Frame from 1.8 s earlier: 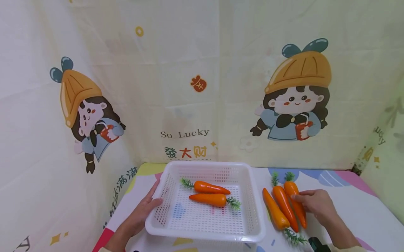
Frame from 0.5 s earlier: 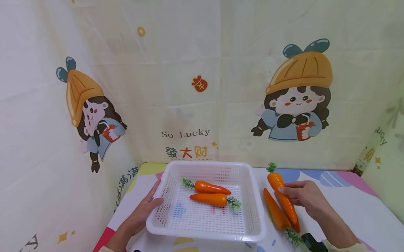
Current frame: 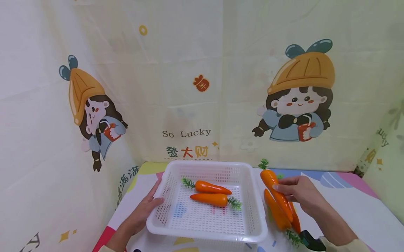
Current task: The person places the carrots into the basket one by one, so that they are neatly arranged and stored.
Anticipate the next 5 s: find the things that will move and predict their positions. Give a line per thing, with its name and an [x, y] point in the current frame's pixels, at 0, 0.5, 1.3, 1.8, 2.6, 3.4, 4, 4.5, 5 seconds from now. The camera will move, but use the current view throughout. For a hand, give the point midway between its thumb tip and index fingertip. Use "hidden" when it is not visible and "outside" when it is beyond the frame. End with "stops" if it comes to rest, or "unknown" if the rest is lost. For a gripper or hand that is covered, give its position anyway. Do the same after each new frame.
orange toy carrot: [276, 193] [260, 189] [240, 188] [229, 189] [216, 192] [214, 198] [213, 200] [213, 204] [214, 205]
right hand: [275, 186] [260, 184] [235, 184] [223, 185] [212, 191] [208, 200] [206, 203] [208, 203] [216, 186]

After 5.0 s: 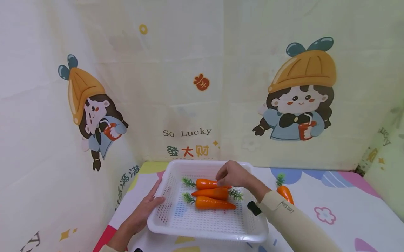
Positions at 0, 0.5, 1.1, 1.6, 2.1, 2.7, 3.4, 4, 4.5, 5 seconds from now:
orange toy carrot: [287, 196] [287, 196] [287, 196] [287, 196] [293, 207] [293, 200] [288, 194] [275, 191] [262, 192] [246, 191]
right hand: [216, 185] [242, 172] [276, 183] [291, 196] [290, 208] [291, 201] [284, 192] [272, 192] [259, 193] [242, 195]

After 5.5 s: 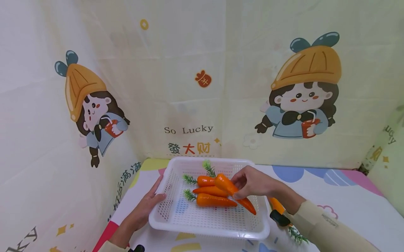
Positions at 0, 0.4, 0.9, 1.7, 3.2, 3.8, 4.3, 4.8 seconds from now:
orange toy carrot: [234, 193] [227, 195] [222, 198] [218, 203] [218, 208] stops
right hand: [229, 196] [223, 198] [217, 202] [214, 205] [214, 209] [215, 212] [217, 215] [219, 210]

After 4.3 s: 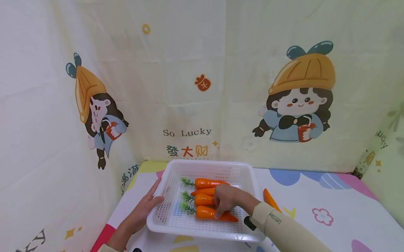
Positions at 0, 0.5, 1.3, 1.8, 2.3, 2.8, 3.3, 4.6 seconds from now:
light orange toy carrot: [271, 201] [271, 201] [271, 201] [271, 201] [271, 201] [271, 201] [278, 212] [278, 202]
right hand: [215, 218] [217, 212] [235, 192] [257, 190] [275, 198] [280, 208] [276, 215] [276, 206]

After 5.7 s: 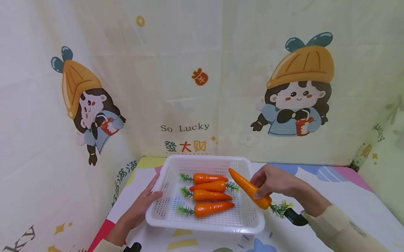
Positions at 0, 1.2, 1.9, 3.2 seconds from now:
light orange toy carrot: [251, 190] [226, 200] [220, 207] [214, 217]
right hand: [251, 196] [228, 207] [223, 212] [217, 219]

